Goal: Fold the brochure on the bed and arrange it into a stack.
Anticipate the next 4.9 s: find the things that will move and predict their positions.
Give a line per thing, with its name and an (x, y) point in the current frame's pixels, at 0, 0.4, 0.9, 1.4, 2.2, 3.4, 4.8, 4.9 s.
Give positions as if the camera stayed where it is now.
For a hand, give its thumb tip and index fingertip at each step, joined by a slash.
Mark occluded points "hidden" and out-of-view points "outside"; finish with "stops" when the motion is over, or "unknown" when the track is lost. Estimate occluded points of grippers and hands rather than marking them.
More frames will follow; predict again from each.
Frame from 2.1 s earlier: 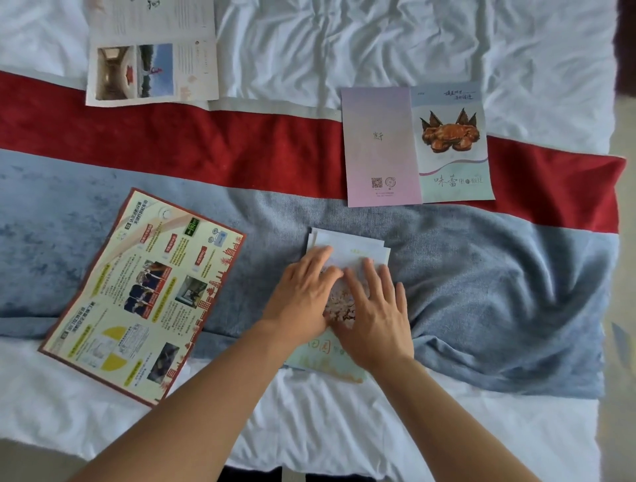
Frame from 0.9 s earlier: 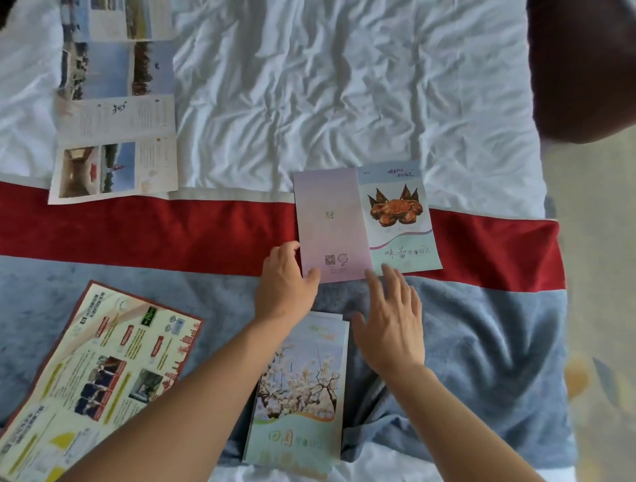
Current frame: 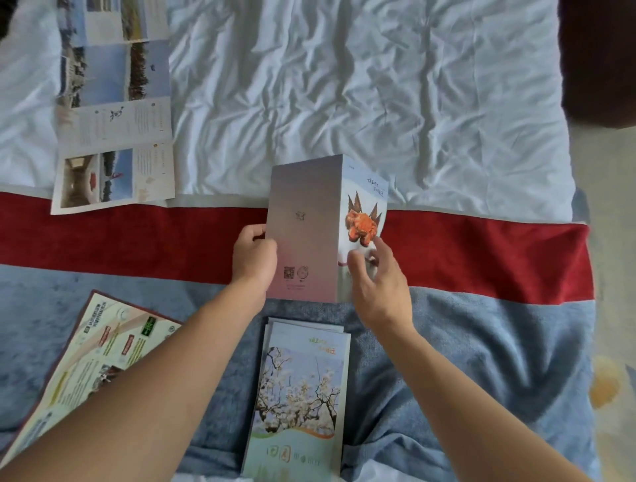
crab-cover brochure: (333, 227) (331, 224) (294, 255) (288, 347) (296, 407) (297, 409) (283, 400) (283, 400)
red fire-safety brochure: (89, 383) (89, 383) (89, 383) (89, 383) (89, 383) (89, 383) (117, 364) (118, 365)
left hand: (268, 248)/(274, 228) (317, 245)/(311, 239) (284, 265)/(293, 253) (255, 343)/(242, 293) (278, 411)/(277, 374) (275, 396)/(280, 366) (2, 391)/(35, 386) (27, 388)/(39, 377)
right hand: (352, 251)/(367, 235) (321, 245)/(327, 217) (290, 277)/(294, 254) (308, 344)/(324, 302) (319, 407)/(326, 368) (310, 401)/(313, 363) (93, 424)/(114, 375) (92, 409)/(112, 372)

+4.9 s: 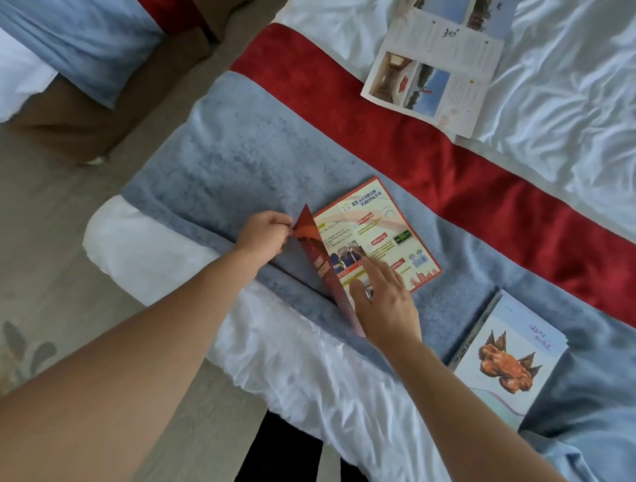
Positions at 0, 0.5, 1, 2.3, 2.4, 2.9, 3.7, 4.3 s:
red fire-safety brochure: (364, 253) (375, 254) (356, 250) (387, 231) (384, 222) (396, 228) (386, 258) (419, 260)
left hand: (286, 228)/(292, 225) (319, 226)/(321, 204) (302, 218)/(314, 218) (340, 220)/(343, 220) (334, 215)/(338, 215) (325, 223)/(335, 176) (429, 268)/(419, 217) (412, 251)/(417, 200)
right hand: (356, 278)/(364, 256) (376, 257)/(398, 243) (368, 267)/(415, 237) (367, 276)/(419, 240) (379, 270)/(441, 246) (425, 277)/(422, 273) (434, 281)/(425, 271) (463, 273)/(463, 269)

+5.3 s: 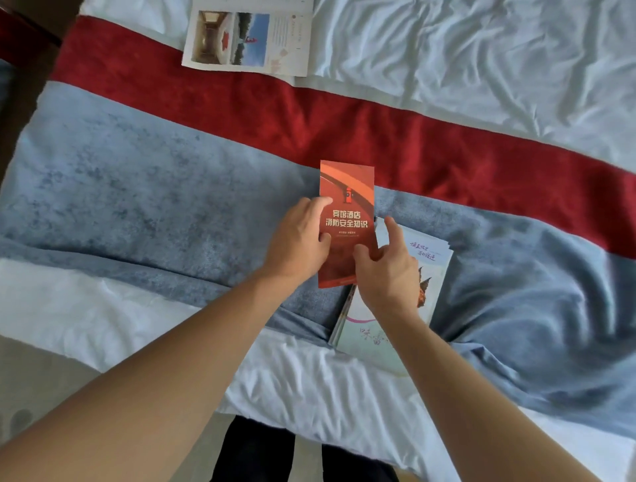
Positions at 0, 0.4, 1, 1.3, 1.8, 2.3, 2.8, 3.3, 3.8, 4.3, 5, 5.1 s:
red fire-safety brochure: (347, 225) (384, 264) (386, 287) (385, 289) (385, 290) (386, 290) (405, 295) stops
pale pink accordion photo brochure: (248, 35) (248, 35) (248, 35) (248, 35) (248, 35) (248, 35) (248, 35) outside outside (234, 25) (235, 36) (237, 34)
left hand: (323, 235)/(327, 202) (363, 275)/(378, 247) (375, 306)/(381, 274) (384, 311)/(386, 273) (385, 308)/(387, 272) (386, 290)/(387, 261) (306, 157)/(300, 134) (281, 104)/(276, 92) (278, 126)/(269, 82) (275, 213)/(275, 200) (244, 191)/(257, 169) (241, 180)/(254, 156)
right hand: (365, 245)/(388, 216) (393, 306)/(417, 259) (399, 324)/(420, 283) (401, 316)/(417, 291) (383, 305)/(404, 255) (402, 288)/(406, 257) (343, 208)/(349, 176) (308, 175)/(319, 150) (298, 170)/(312, 135) (292, 209)/(293, 177) (306, 201)/(310, 199) (305, 188)/(318, 155)

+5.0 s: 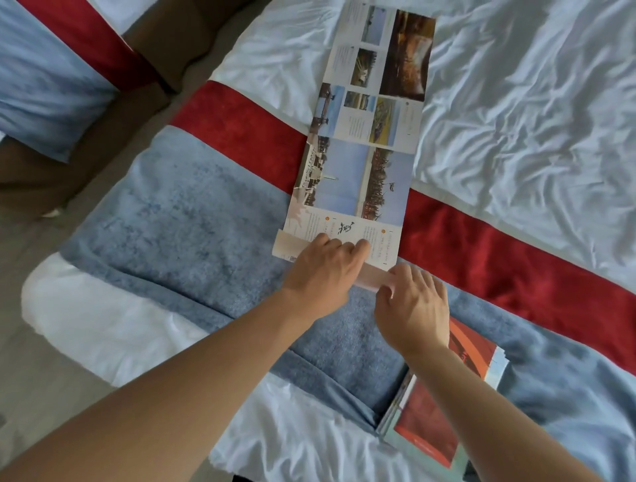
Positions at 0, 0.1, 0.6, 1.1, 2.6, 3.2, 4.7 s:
pale pink accordion photo brochure: (366, 144) (366, 138) (365, 131) (363, 138) (367, 186) (383, 191) (439, 207)
left hand: (337, 269)/(355, 253) (336, 258)/(355, 242) (345, 240)/(352, 194) (351, 233)/(347, 189) (304, 252)/(298, 211) (346, 248)/(349, 243) (364, 226)/(363, 194)
right hand: (390, 290)/(393, 288) (390, 277)/(407, 250) (380, 243)/(420, 213) (398, 247)/(394, 237) (411, 261)/(405, 259) (423, 253)/(422, 254) (455, 279)/(474, 252)

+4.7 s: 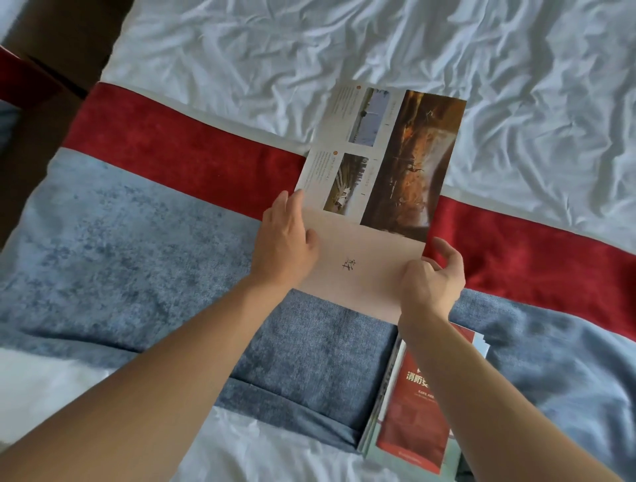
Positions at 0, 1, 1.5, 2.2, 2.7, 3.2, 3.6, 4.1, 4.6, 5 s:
pale pink accordion photo brochure: (376, 204) (365, 249) (379, 262) (367, 260) (384, 248) (424, 356) (433, 397) (432, 395) (428, 389) (428, 389)
left hand: (307, 229)/(299, 192) (330, 249)/(338, 244) (343, 228)/(355, 218) (369, 308)/(371, 263) (355, 235)/(353, 243) (400, 334)/(402, 313) (410, 380)/(412, 357) (416, 403)/(427, 361) (413, 392)/(432, 357) (414, 390)/(433, 358)
right hand: (417, 274)/(434, 238) (439, 273)/(436, 267) (440, 257)/(435, 256) (439, 258)/(438, 239) (438, 284)/(452, 254) (466, 370)/(462, 323) (472, 417)/(470, 373) (464, 410)/(465, 375) (427, 392)/(443, 355) (448, 367)/(447, 337)

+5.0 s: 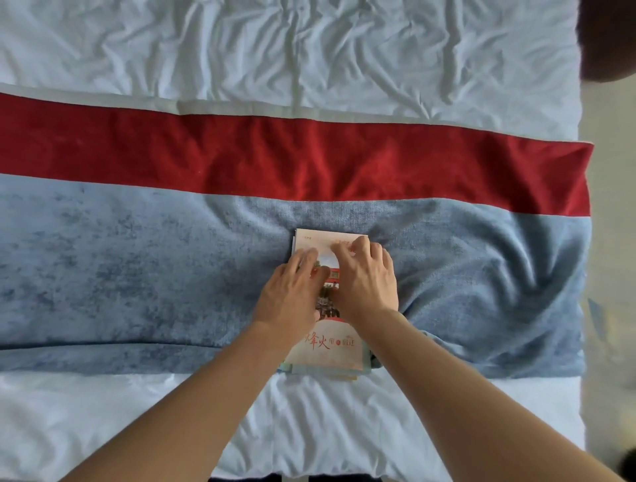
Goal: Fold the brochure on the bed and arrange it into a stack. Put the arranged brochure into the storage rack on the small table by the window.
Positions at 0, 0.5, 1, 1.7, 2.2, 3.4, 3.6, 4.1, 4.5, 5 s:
pale pink accordion photo brochure: (329, 299) (331, 300) (329, 240) (319, 245) (298, 248) hidden hidden hidden hidden hidden
stack of folded brochures: (329, 304) (331, 305) (332, 237) (320, 245) (299, 249) hidden hidden hidden hidden hidden
left hand: (318, 304)/(328, 270) (308, 296)/(286, 276) (293, 247)/(277, 226) (290, 228)/(265, 174) (269, 232)/(260, 185) unknown
right hand: (342, 275)/(338, 249) (345, 302)/(370, 291) (346, 254)/(372, 221) (342, 245)/(381, 187) (323, 253)/(344, 189) unknown

